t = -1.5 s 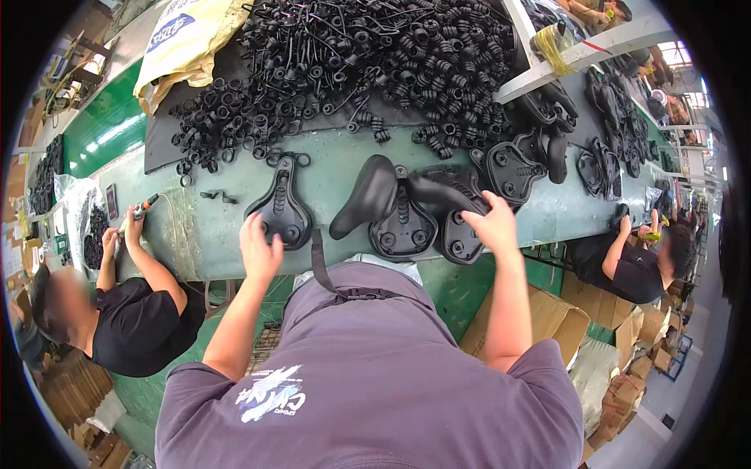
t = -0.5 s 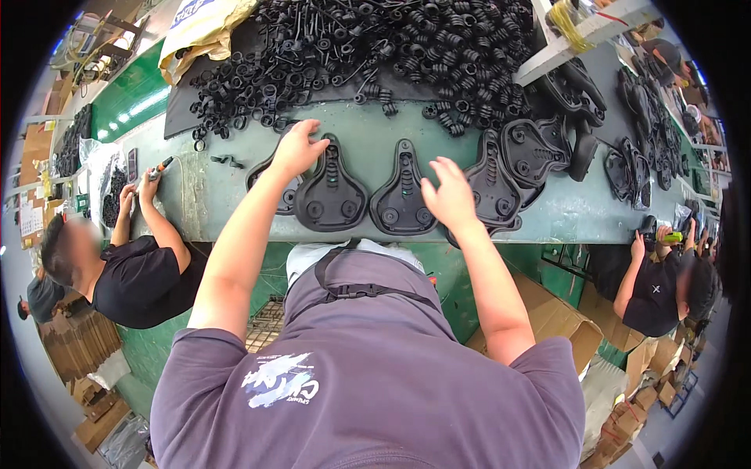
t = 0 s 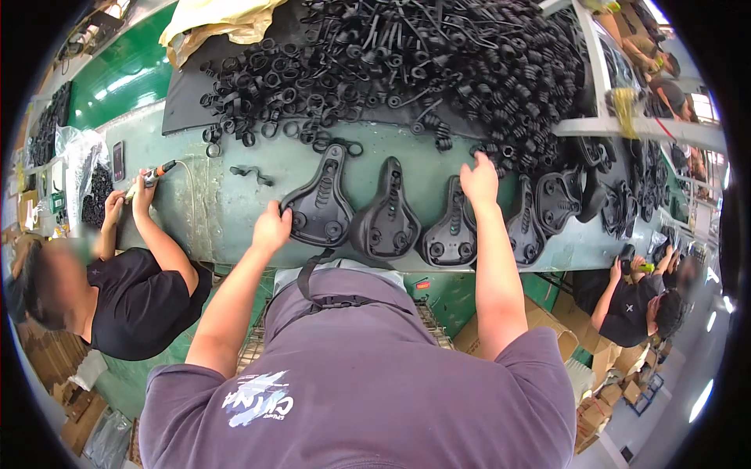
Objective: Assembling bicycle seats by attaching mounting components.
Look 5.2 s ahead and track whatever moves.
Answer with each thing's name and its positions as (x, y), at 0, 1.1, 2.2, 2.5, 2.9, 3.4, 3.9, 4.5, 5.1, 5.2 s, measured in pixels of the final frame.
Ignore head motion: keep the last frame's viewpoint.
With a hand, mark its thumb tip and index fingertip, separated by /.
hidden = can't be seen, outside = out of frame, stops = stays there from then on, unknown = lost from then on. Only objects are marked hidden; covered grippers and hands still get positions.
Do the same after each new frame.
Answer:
black double-ring bracket: (251, 175) (251, 175) (251, 175) (251, 175) (251, 175) (251, 175) (251, 175) (250, 169) (264, 221) (246, 217)
black coil spring: (481, 154) (339, 221) (333, 219) (334, 225) stops
black wire saddle rail: hidden hidden hidden hidden hidden hidden hidden (433, 108) (448, 165) (448, 169)
left hand: (288, 213)/(277, 203) (299, 229)/(309, 207) (297, 230)/(300, 210) (286, 279)/(291, 263) (288, 363)/(289, 350) (300, 365)/(297, 362) (300, 364)/(301, 354) (270, 172)/(258, 189) (257, 240)/(250, 226) (246, 239)/(235, 226)
right hand: (461, 166)/(474, 152) (338, 237)/(338, 217) (326, 225)/(326, 217) (323, 246)/(329, 240) (273, 321)/(253, 302) (302, 351)/(290, 344) (310, 348)/(293, 336) (412, 123)/(429, 122) (469, 194)/(474, 193) (468, 200)/(472, 199)

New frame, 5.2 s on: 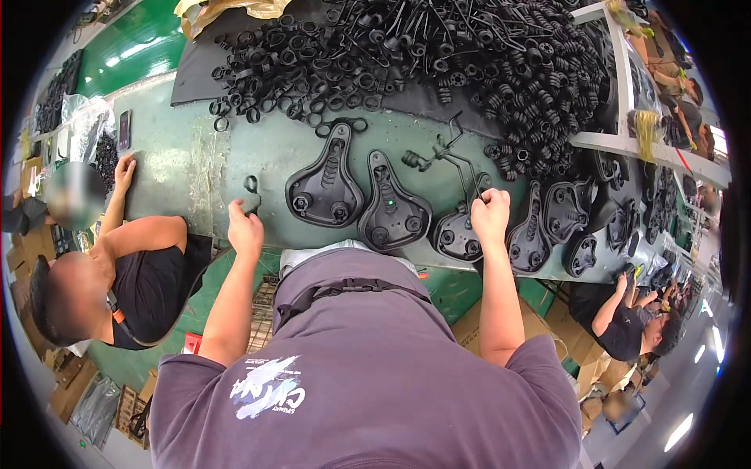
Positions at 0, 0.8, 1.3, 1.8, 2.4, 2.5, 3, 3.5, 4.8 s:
black bicycle saddle: (326, 185) (326, 185) (326, 185) (326, 185) (324, 175) (326, 174) (326, 183) (239, 180) (138, 174)
black bicycle saddle: (392, 209) (392, 209) (387, 206) (384, 206) (398, 204) (398, 204) (398, 204) (351, 194) (364, 181)
black double-ring bracket: (251, 195) (277, 182) (276, 202) (274, 175) (309, 205) (311, 204) (320, 203) hidden hidden
black wire saddle rail: (461, 168) (469, 141) hidden hidden hidden hidden hidden hidden hidden
left hand: (249, 217)/(240, 203) (275, 204)/(272, 186) (264, 188)/(281, 164) (263, 193)/(264, 173) (309, 220)/(311, 196) (310, 217)/(308, 187) (313, 156)/(308, 158) (234, 207)/(237, 205) (345, 213)/(339, 206)
right hand: (478, 201)/(481, 201) (470, 173)/(469, 165) (398, 231)/(409, 204) (397, 213)/(405, 181) (317, 176)/(347, 158) (319, 178)/(351, 154) (323, 177)/(345, 152) (394, 192)/(402, 184) (378, 219)/(377, 203)

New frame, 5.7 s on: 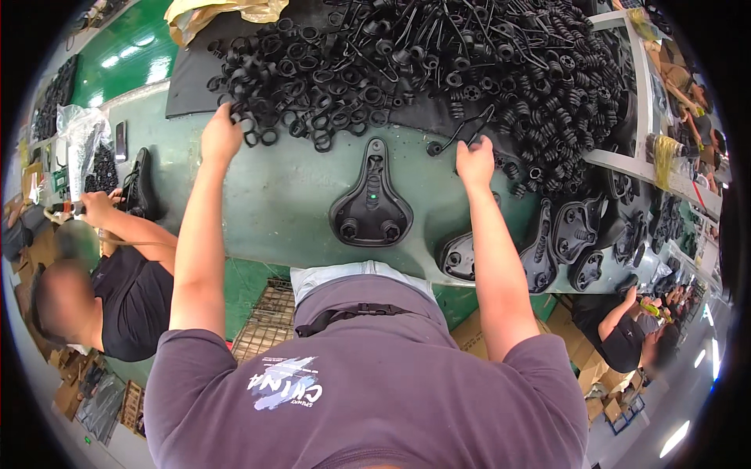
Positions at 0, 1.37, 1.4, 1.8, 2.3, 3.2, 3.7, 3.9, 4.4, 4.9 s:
black bicycle saddle: (372, 203) (376, 201) (376, 200) (378, 206) (381, 198) (370, 222) (371, 222) (364, 225) (371, 225) (226, 200)
black bicycle saddle: (539, 252) (539, 252) (539, 252) (539, 252) (539, 252) (539, 252) (539, 252) (539, 252) (539, 252) (524, 249)
black double-ring bracket: (231, 111) (351, 250) (350, 249) (356, 248) hidden hidden hidden hidden hidden hidden
black wire saddle rail: (461, 131) (410, 171) (409, 167) (394, 180) (382, 176) (379, 194) (379, 186) (376, 185) (375, 199) (218, 199)
left hand: (233, 123)/(228, 105) (353, 242)/(354, 220) (353, 241)/(354, 219) (353, 236)/(355, 214) (384, 194)/(365, 189) (376, 191)/(361, 188) (382, 197)/(363, 192) (379, 200)/(363, 193) (360, 202)/(343, 197) (229, 228)/(232, 223)
right hand: (460, 144)/(484, 137) (413, 157)/(403, 165) (412, 153)/(402, 163) (381, 179)/(400, 178) (367, 206)/(385, 175) (400, 232)/(399, 210) (389, 192)/(408, 172) (381, 195)/(395, 174) (426, 204)/(435, 189) (525, 242)/(545, 245)

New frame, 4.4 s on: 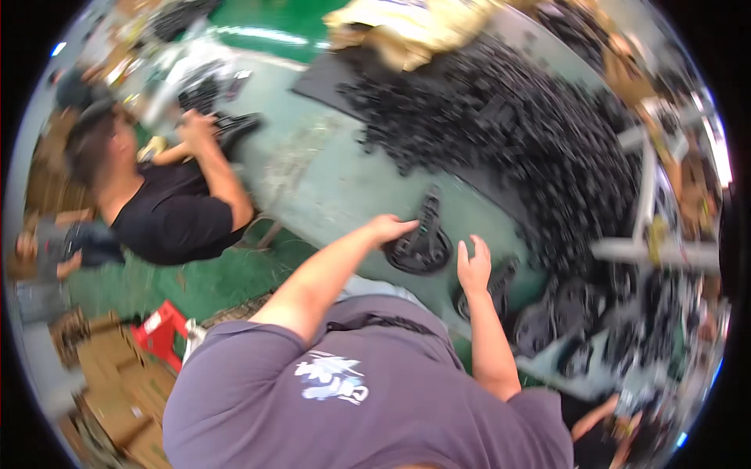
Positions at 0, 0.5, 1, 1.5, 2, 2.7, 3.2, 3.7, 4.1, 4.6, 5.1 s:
black bicycle saddle: (420, 238) (297, 179) (230, 129) stops
black bicycle saddle: (495, 287) (495, 287) (476, 274) (431, 237) (393, 231) (411, 226) (419, 229) (421, 233) (427, 235) (426, 233) (423, 239)
black bicycle saddle: (534, 326) (530, 315) (483, 293) (446, 252) (467, 273) stops
black bicycle saddle: hidden (508, 344) (508, 344) (497, 331) (511, 299) (506, 286) stops
black wire saddle rail: (422, 232) (294, 177) hidden hidden hidden hidden hidden hidden hidden hidden hidden
black coil spring: hidden hidden hidden hidden hidden (521, 232) (440, 232) (388, 231) (402, 232) (404, 238) (404, 246)
black coil spring: hidden hidden hidden hidden hidden hidden (455, 239) (423, 251) (438, 257) (436, 254) (435, 259)
left hand: (412, 227)/(395, 224) (290, 203)/(291, 204) (441, 269)/(449, 253) (392, 214)/(411, 204) (370, 215)/(385, 203) (390, 223)/(403, 205) (436, 236)/(441, 225) (381, 236)/(385, 222) (394, 242)/(399, 233) (401, 247)/(404, 240) (405, 175)/(396, 162)
right hand: (464, 244)/(473, 237) (532, 310)/(548, 319) (505, 287)/(511, 290) (487, 345)/(491, 344) (512, 271)/(522, 264) (514, 237)/(528, 231) (452, 240)/(456, 228) (417, 260)/(416, 255) (438, 264)/(440, 251) (428, 262)/(429, 256) (466, 134)/(458, 140)

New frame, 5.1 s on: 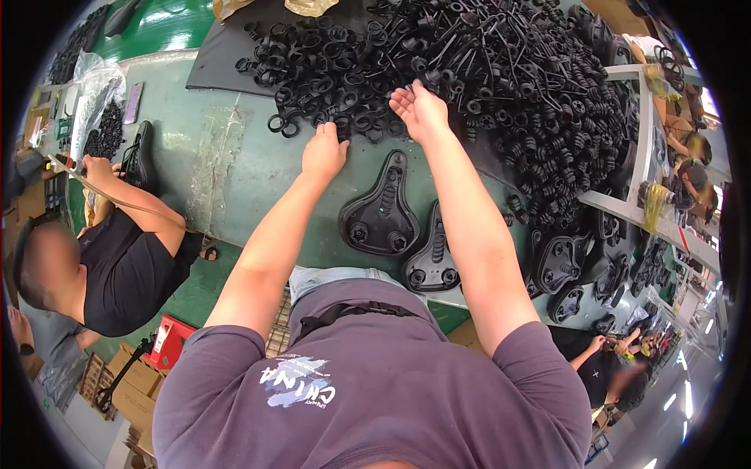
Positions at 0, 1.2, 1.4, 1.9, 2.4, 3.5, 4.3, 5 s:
black bicycle saddle: (381, 212) (381, 212) (381, 212) (381, 212) (381, 212) (385, 217) (390, 196) (375, 233)
black double-ring bracket: (329, 124) (305, 188) (301, 192) (290, 188) (285, 194) (371, 236) hidden hidden
black wire saddle rail: (413, 84) (437, 74) (439, 94) (431, 145) hidden (412, 206) (384, 199) (373, 245)
left hand: (344, 144)/(329, 131) (289, 203)/(292, 183) (285, 204)/(281, 187) (285, 207)/(273, 192) (283, 211)/(273, 194) (358, 245)/(367, 225) (386, 206)/(375, 198) (373, 220)/(361, 207)
right hand: (412, 82)/(403, 89) (444, 63)/(455, 85) (459, 85)/(467, 107) (454, 121)/(460, 139) unknown

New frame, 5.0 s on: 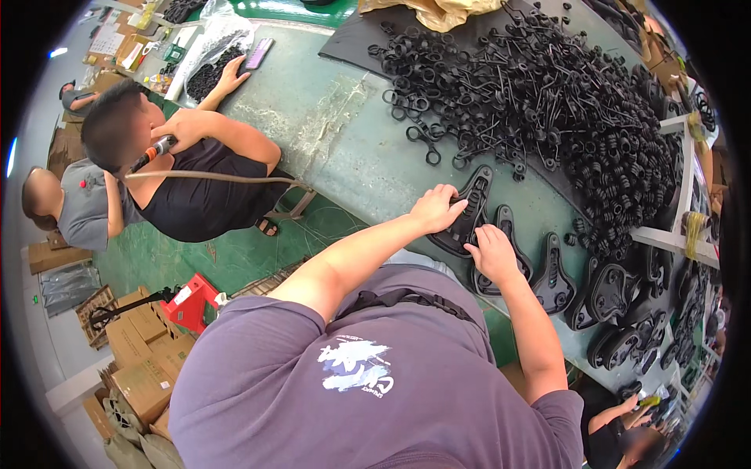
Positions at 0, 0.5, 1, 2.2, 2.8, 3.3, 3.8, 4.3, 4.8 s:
black bicycle saddle: (462, 215) (448, 215) (350, 127) (361, 118) stops
black bicycle saddle: (505, 249) (498, 258) (466, 217) (482, 214) stops
black wire saddle rail: (467, 209) (456, 214) (347, 123) (356, 115) stops
black coil spring: hidden hidden (578, 224) (461, 221) (458, 223) (458, 223) (458, 223) hidden hidden
black double-ring bracket: (424, 144) (424, 144) (424, 144) (424, 144) (416, 142) (405, 171) (458, 207) (468, 231) (464, 224)
black wire saddle rail: hidden hidden hidden hidden (497, 144) (592, 147) (525, 241) (518, 251) (493, 208)
left hand: (462, 204)/(452, 194) (423, 208)/(424, 194) (326, 155)/(326, 159) (456, 231)/(464, 218) (430, 160)/(411, 154) (395, 190)/(393, 175) (444, 212)/(456, 191) (450, 238)/(464, 223) (449, 234)/(465, 220)
right hand: (466, 249)/(476, 229) (510, 254)/(526, 241) (562, 227)/(580, 233) (480, 250)/(485, 236) (487, 163)/(493, 149) (614, 137)/(611, 127) (540, 219)/(540, 210) (512, 251)/(541, 243) (496, 188)/(498, 195)

